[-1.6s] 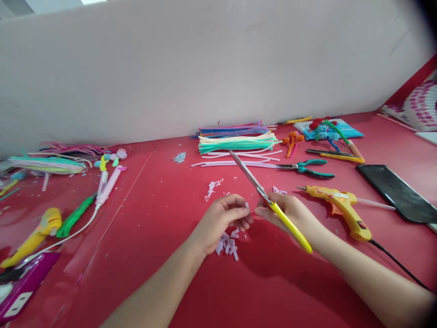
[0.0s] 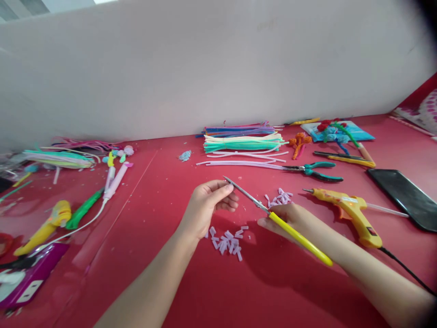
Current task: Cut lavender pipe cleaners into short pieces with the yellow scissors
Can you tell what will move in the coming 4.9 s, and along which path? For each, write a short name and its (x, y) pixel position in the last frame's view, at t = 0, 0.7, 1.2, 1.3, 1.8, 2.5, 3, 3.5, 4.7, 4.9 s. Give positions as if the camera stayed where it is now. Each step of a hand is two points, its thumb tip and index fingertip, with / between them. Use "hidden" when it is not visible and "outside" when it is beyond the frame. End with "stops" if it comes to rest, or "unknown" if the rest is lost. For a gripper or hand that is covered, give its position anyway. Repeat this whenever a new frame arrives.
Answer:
yellow-handled scissors: (267, 211) (267, 214) (266, 215) (266, 215) (264, 212) (275, 200) (266, 206) (263, 208) (263, 207) (266, 204)
short lavender pipe cleaner piece: (230, 184) (229, 184) (227, 184) (227, 184) (228, 186) (262, 214) (236, 189) (228, 184) stops
left hand: (230, 188)/(234, 191) (228, 189)/(231, 193) (227, 189)/(230, 193) (227, 189)/(230, 193) (227, 190)/(230, 193) (263, 216)/(263, 219) (236, 194)/(238, 192) (230, 191)/(232, 189) stops
right hand: (261, 226)/(280, 230) (264, 232)/(278, 235) (261, 229)/(272, 236) (261, 229)/(274, 236) (260, 224)/(278, 231) (270, 215)/(272, 218) (266, 218)/(278, 213) (262, 218)/(276, 217) (264, 217)/(278, 218) (265, 215)/(281, 217)

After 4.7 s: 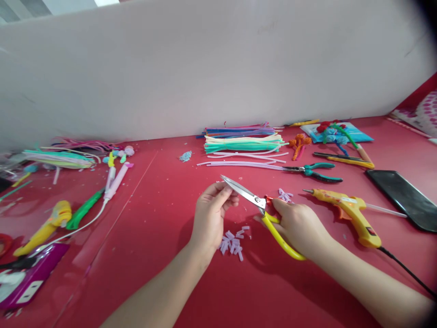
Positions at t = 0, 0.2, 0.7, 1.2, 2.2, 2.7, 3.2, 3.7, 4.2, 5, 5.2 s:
yellow-handled scissors: (264, 207) (267, 204) (284, 195) (274, 204) (263, 207) (263, 207) (266, 204) (280, 198) (278, 206) (264, 207) (264, 207)
short lavender pipe cleaner piece: (227, 183) (229, 182) (264, 212) (254, 202) (227, 185) (227, 184) (227, 183) (259, 205) (260, 215) (229, 185) (229, 185)
left hand: (230, 191)/(231, 189) (231, 191)/(233, 189) (261, 212)/(266, 219) (253, 207)/(254, 207) (229, 192)/(230, 189) (229, 192)/(231, 188) (229, 190)/(230, 187) (257, 208)/(261, 211) (262, 219)/(265, 221) (232, 191)/(235, 190) (232, 191)/(235, 190)
right hand: (264, 217)/(279, 219) (266, 215)/(281, 218) (269, 208)/(270, 217) (269, 214)/(276, 214) (263, 218)/(276, 217) (264, 217)/(277, 218) (266, 214)/(279, 215) (266, 209)/(267, 211) (266, 215)/(270, 216) (263, 218)/(276, 217) (263, 219)/(277, 217)

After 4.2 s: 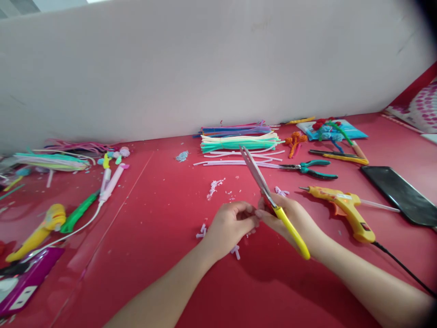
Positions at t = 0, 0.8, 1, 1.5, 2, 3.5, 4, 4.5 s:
yellow-handled scissors: (273, 204) (260, 206) (260, 206) (260, 205) (262, 201) (258, 206) stops
short lavender pipe cleaner piece: (256, 214) (224, 185) stops
left hand: (257, 217)/(260, 219) (227, 191)/(230, 189) (227, 191)/(230, 189) (227, 191)/(231, 189) (228, 191)/(230, 189) stops
right hand: (261, 214)/(265, 215) (259, 217)/(272, 215) (259, 217)/(273, 215) (259, 216)/(275, 216) (261, 213)/(275, 211) (259, 217)/(272, 215) stops

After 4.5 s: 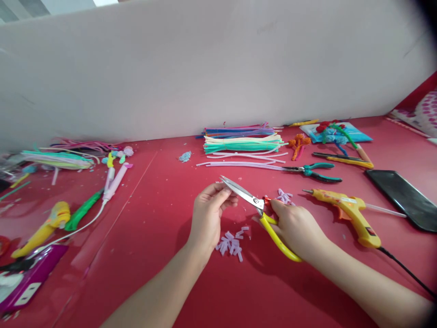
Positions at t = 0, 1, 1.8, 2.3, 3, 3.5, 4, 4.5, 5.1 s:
yellow-handled scissors: (262, 208) (285, 197) (296, 182) (286, 188) (273, 206) (274, 206) (265, 208) stops
short lavender pipe cleaner piece: (227, 185) (264, 215) hidden hidden hidden hidden hidden hidden hidden
short lavender pipe cleaner piece: hidden hidden (247, 228) (248, 227) (260, 221) (258, 213) (231, 184) stops
left hand: (229, 192)/(231, 189) (264, 217)/(266, 224) (239, 198)/(237, 212) (246, 225)/(248, 227) (261, 222)/(260, 225) (262, 216)/(261, 220) (231, 192)/(233, 192) stops
right hand: (263, 219)/(276, 219) (269, 210)/(273, 220) (290, 197)/(294, 202) (294, 194)/(293, 198) (269, 223)/(269, 225) (265, 218)/(271, 220) (260, 221)/(272, 216) (263, 219)/(276, 217) (264, 219)/(277, 218)

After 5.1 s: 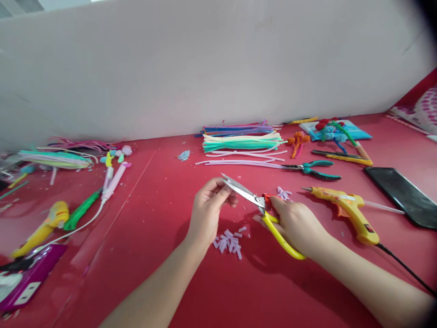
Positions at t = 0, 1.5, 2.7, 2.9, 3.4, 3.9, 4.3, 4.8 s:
yellow-handled scissors: (264, 207) (286, 196) (265, 205) (265, 205) (266, 205) (266, 205) (267, 204) (277, 195)
short lavender pipe cleaner piece: (227, 183) (263, 215) (231, 185) (230, 185) (230, 184) (229, 184) (229, 184) (251, 199)
left hand: (229, 189)/(233, 189) (262, 215)/(263, 223) (234, 191)/(237, 192) (232, 190)/(236, 192) (233, 191)/(236, 193) (232, 192)/(236, 192) (232, 190)/(236, 190) (250, 201)/(253, 204)
right hand: (263, 217)/(275, 216) (269, 210)/(271, 219) (264, 216)/(275, 212) (264, 216)/(276, 212) (264, 217)/(279, 215) (264, 217)/(280, 215) (266, 215)/(283, 215) (267, 206)/(268, 212)

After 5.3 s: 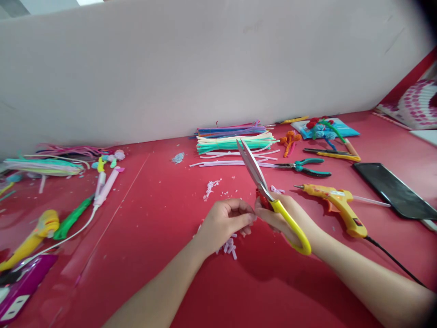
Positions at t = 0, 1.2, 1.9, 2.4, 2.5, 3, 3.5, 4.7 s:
yellow-handled scissors: (270, 199) (256, 205) (256, 204) (260, 199) (262, 199) (272, 196) (259, 201) (256, 204)
short lavender pipe cleaner piece: (255, 215) (218, 186) (218, 184) (224, 185) (231, 189) (255, 214) (233, 191) (219, 184)
left hand: (254, 216)/(255, 218) (221, 191)/(223, 190) (220, 190)/(223, 189) (225, 190)/(227, 192) (231, 193)/(235, 196) (252, 215)/(255, 219) (234, 195)/(236, 197) (222, 190)/(225, 190)
right hand: (260, 212)/(264, 215) (256, 216)/(268, 213) (257, 216)/(270, 214) (259, 209)/(271, 209) (258, 208)/(267, 211) (262, 211)/(265, 217) (257, 216)/(268, 210) (255, 215)/(269, 215)

